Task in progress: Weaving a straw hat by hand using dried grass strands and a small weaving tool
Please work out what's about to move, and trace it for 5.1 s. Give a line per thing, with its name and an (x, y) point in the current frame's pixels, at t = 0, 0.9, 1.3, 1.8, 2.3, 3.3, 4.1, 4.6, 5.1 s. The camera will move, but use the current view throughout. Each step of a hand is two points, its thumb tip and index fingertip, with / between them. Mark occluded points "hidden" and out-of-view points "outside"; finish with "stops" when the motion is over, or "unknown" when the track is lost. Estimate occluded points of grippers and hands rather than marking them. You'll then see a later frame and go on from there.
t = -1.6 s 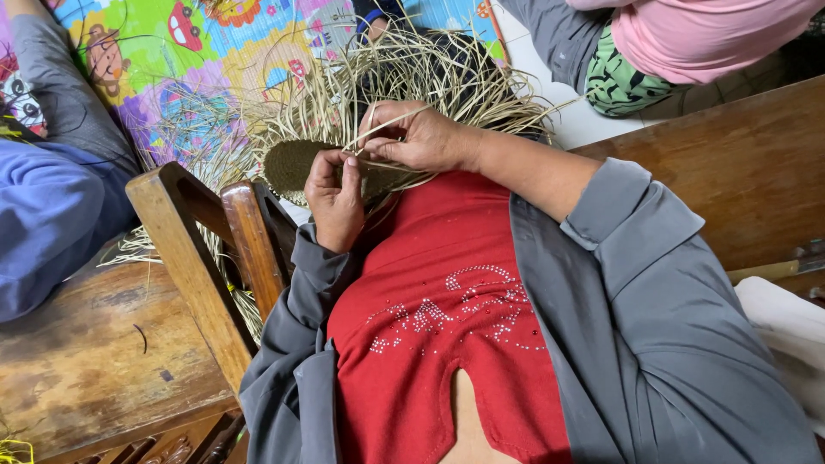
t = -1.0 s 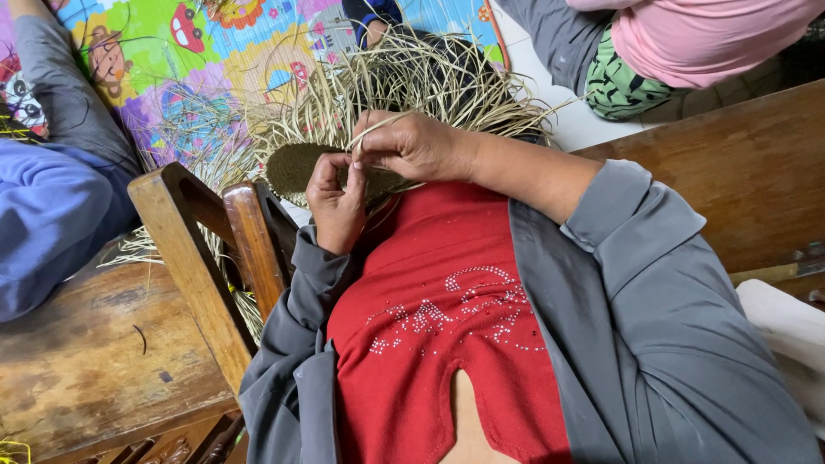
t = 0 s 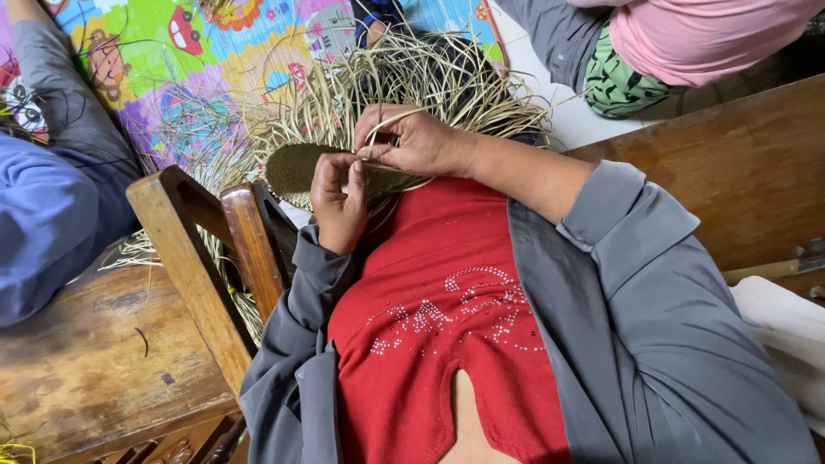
right hand: (354, 153)/(356, 149) (360, 157)/(364, 156) (360, 157)/(362, 156) (358, 153)/(356, 154) (361, 155)/(360, 157) (361, 160)/(351, 163) (363, 157)/(354, 158) (365, 158)/(356, 161) (367, 165)/(361, 167)

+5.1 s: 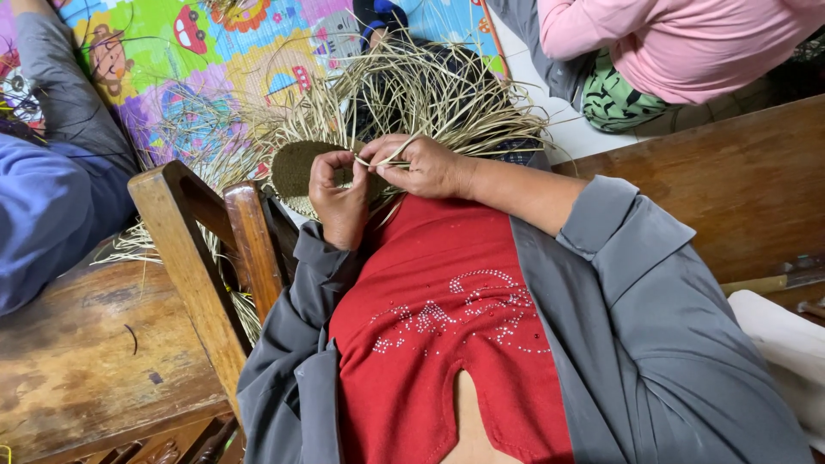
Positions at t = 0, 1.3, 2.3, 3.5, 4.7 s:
partly woven straw hat: (362, 146) (365, 147) (353, 146) (346, 152) (352, 160)
left hand: (358, 160)/(351, 160) (367, 161)/(364, 163) (324, 154)/(325, 156) (347, 164)/(345, 169) (392, 194)/(384, 197)
right hand: (375, 168)/(369, 170) (378, 151)/(383, 156) (459, 68)/(455, 72) (364, 166)/(360, 158) (400, 149)/(378, 139)

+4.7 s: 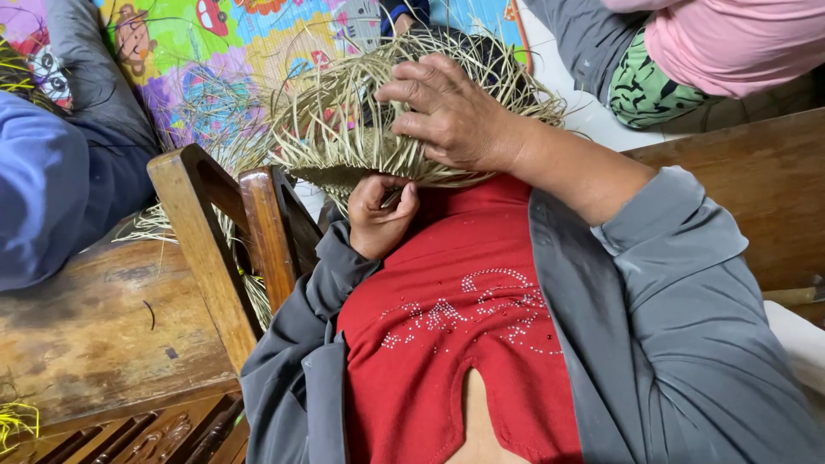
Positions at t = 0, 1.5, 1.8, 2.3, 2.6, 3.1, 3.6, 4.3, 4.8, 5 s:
left hand: (409, 184)/(402, 187) (375, 168)/(372, 170) (381, 162)/(375, 160) (376, 159)/(376, 168) (376, 162)/(375, 171) (377, 164)/(375, 172) (372, 163)/(370, 169) stops
right hand: (420, 137)/(398, 126) (409, 171)/(404, 158) (406, 164)/(402, 154) (394, 155)/(384, 141) (388, 153)/(380, 139) (383, 156)/(387, 145) (385, 165)/(390, 156) (384, 159)/(368, 145) (386, 142)/(380, 146) (382, 143)/(377, 145)

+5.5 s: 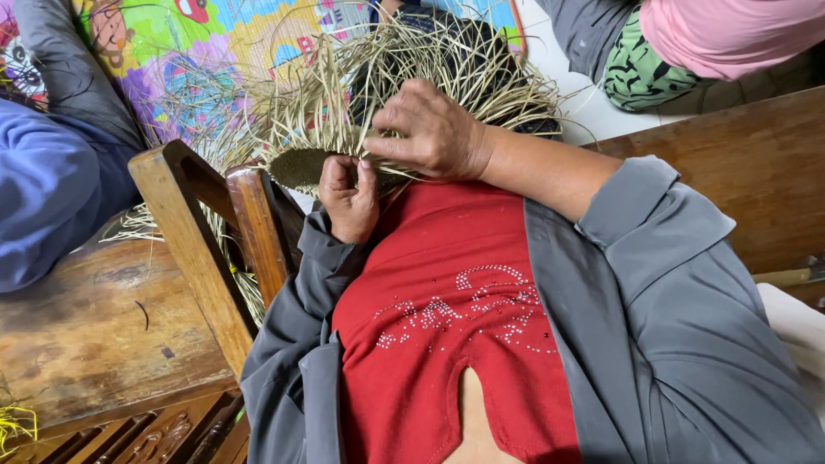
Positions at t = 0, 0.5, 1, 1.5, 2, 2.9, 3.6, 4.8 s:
right hand: (375, 149)/(364, 140) (370, 148)/(358, 134) (373, 151)/(370, 140) (373, 160)/(367, 148) (365, 150)/(354, 133) (365, 153)/(351, 140) (367, 145)/(351, 137) (359, 157)/(343, 151)

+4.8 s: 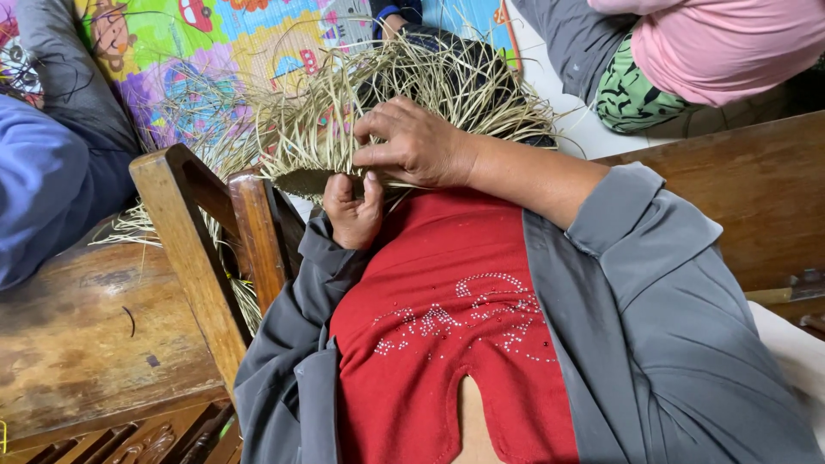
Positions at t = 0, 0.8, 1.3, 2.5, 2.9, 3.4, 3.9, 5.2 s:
partly woven straw hat: (363, 150) (363, 148) (360, 147) (358, 148) (352, 145) (351, 146) (346, 146) (347, 152)
left hand: (366, 176)/(359, 186) (353, 173)/(355, 189) (361, 175)/(353, 196) (366, 176)/(363, 189) (364, 175)/(364, 189) (365, 177)/(364, 195) (371, 178)/(363, 200) (387, 190)/(376, 207)
right hand: (364, 165)/(348, 159) (371, 163)/(358, 154) (365, 159)/(367, 150) (363, 165)/(357, 155) (369, 162)/(356, 156) (366, 165)/(344, 161) (362, 165)/(334, 158) (357, 197)/(352, 170)

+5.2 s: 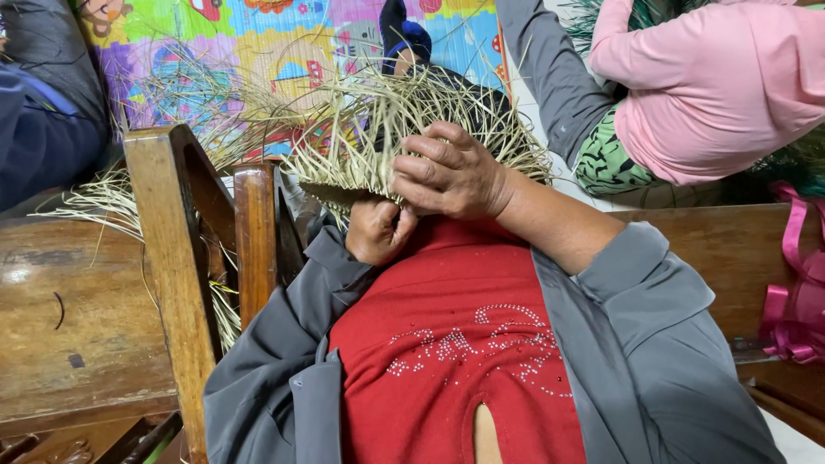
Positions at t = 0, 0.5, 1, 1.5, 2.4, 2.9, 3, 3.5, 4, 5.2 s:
partly woven straw hat: (383, 164) (382, 165) (384, 166) (386, 172) (383, 174) (382, 173) (381, 173) (377, 175) (378, 176) (404, 171)
left hand: (409, 207)/(393, 222) (409, 207)/(392, 223) (411, 211)/(396, 224) (411, 210)/(395, 223) (418, 211)/(402, 224) (421, 212)/(405, 223) (422, 211)/(406, 223) (428, 210)/(412, 224) (434, 211)/(416, 222) (363, 184)/(381, 203)
right hand: (395, 208)/(393, 181) (395, 215)/(386, 180) (391, 212)/(396, 185) (404, 202)/(400, 188) (399, 204)/(385, 187) (397, 208)/(385, 192) (393, 204)/(381, 193) (392, 202)/(375, 191) (398, 193)/(373, 184) (418, 208)/(423, 198)

